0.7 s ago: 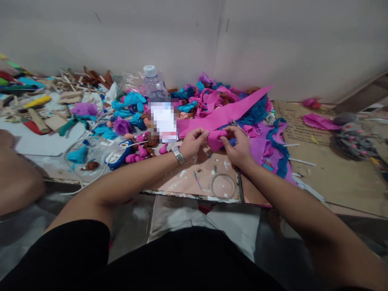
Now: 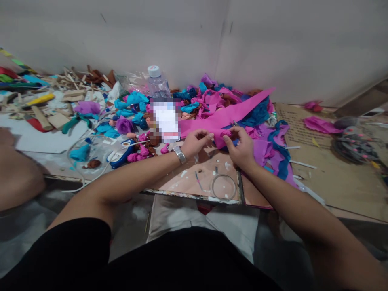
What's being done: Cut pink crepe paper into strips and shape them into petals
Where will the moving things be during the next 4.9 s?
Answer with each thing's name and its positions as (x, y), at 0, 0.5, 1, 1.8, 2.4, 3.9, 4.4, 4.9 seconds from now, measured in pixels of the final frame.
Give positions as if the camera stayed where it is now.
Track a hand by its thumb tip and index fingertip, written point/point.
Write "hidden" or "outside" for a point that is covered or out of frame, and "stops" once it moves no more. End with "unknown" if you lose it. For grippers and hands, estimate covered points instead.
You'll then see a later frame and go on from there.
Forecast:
small pink crepe paper piece: (219, 139) (219, 139) (221, 138) (214, 148) (213, 146) (214, 148) (212, 144) (220, 143)
left hand: (216, 135)/(210, 139) (215, 135)/(209, 138) (217, 138)/(211, 142) (218, 141)/(217, 135) (215, 137)/(215, 134) (218, 143)/(217, 137) (214, 135)/(213, 132) (216, 137)/(215, 134)
right hand: (224, 136)/(227, 133) (226, 134)/(228, 132) (228, 133)/(229, 131) (216, 143)/(216, 139) (216, 144)/(217, 135) (218, 142)/(217, 141) (216, 146)/(217, 137) (224, 135)/(227, 127)

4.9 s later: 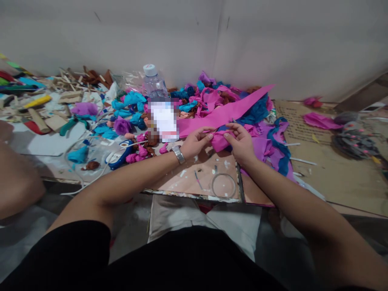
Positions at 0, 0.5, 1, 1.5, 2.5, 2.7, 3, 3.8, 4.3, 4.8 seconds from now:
small pink crepe paper piece: (219, 141) (221, 135) (219, 132) (219, 146) (215, 149) stops
right hand: (223, 134)/(226, 126) (219, 136)/(219, 134) (219, 138)/(220, 131) (218, 140)/(217, 137) (216, 141)/(217, 140) (215, 143)/(216, 135) (216, 141)/(216, 138) (216, 142)/(215, 141) stops

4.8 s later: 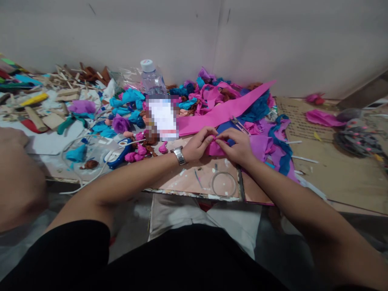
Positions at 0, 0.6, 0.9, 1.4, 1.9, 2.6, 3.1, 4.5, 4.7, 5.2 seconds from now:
small pink crepe paper piece: (215, 148) (215, 149) (214, 150) (213, 150) (211, 150) (211, 150) (210, 151) (207, 148) (208, 148) (208, 151)
left hand: (214, 137)/(217, 134) (213, 139)/(218, 137) (216, 143)/(219, 138) (214, 142)/(217, 136) (212, 138)/(216, 134) (215, 144)/(217, 138) (213, 141)/(216, 137) (209, 138)/(210, 134) (209, 145)/(211, 134) (209, 145)/(215, 128)
right hand: (217, 140)/(216, 141) (217, 141)/(216, 141) (216, 142)/(215, 142) (216, 143)/(216, 144) (215, 144)/(213, 142) (215, 143)/(213, 143) (215, 142)/(214, 143) (212, 143)/(211, 142) (213, 143)/(212, 143) (212, 145)/(206, 139)

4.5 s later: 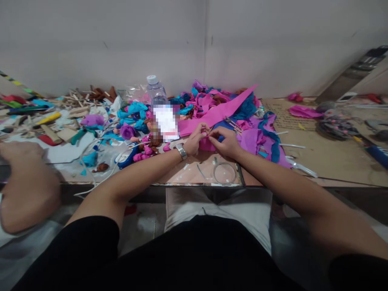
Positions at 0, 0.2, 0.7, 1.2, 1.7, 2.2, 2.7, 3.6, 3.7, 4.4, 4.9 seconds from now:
small pink crepe paper piece: (206, 143) (207, 143) (207, 146) (211, 143) (210, 142) (211, 144) (210, 134) (210, 133) (210, 133) (210, 135) (207, 134)
right hand: (209, 138)/(209, 138) (210, 138)/(210, 138) (210, 141)/(204, 135) (213, 136)/(209, 131) (208, 136)/(210, 135) (207, 138)/(211, 137) (212, 143)/(214, 130) (208, 138)/(209, 133) (208, 136)/(209, 133) (209, 139)/(207, 133) (209, 137)/(208, 137)

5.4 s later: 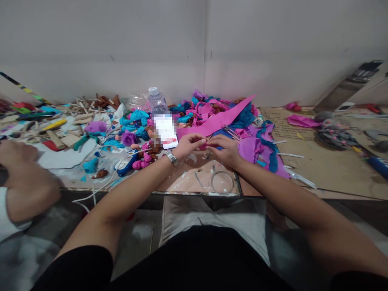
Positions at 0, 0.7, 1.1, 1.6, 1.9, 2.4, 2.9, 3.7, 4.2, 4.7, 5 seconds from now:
left hand: (207, 141)/(205, 141) (208, 144)/(206, 143) (206, 142)/(204, 142) (208, 145)/(206, 144) (207, 143)/(204, 143) (208, 144)/(204, 144) (207, 144)/(205, 143) (206, 148)/(207, 145) (206, 146)/(204, 140) (207, 148)/(205, 142) (204, 152)/(208, 147)

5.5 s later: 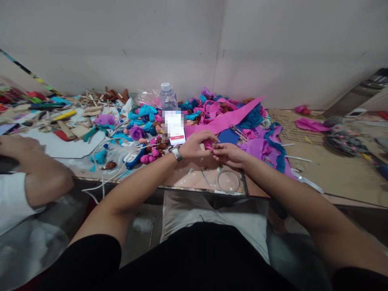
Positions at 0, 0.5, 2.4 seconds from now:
small pink crepe paper piece: (209, 145) (212, 144) (206, 128)
left hand: (213, 152)/(219, 144) (215, 151)/(219, 137) (212, 133)/(209, 135)
right hand: (212, 154)/(212, 150) (213, 153)/(215, 153) (199, 191)/(195, 192)

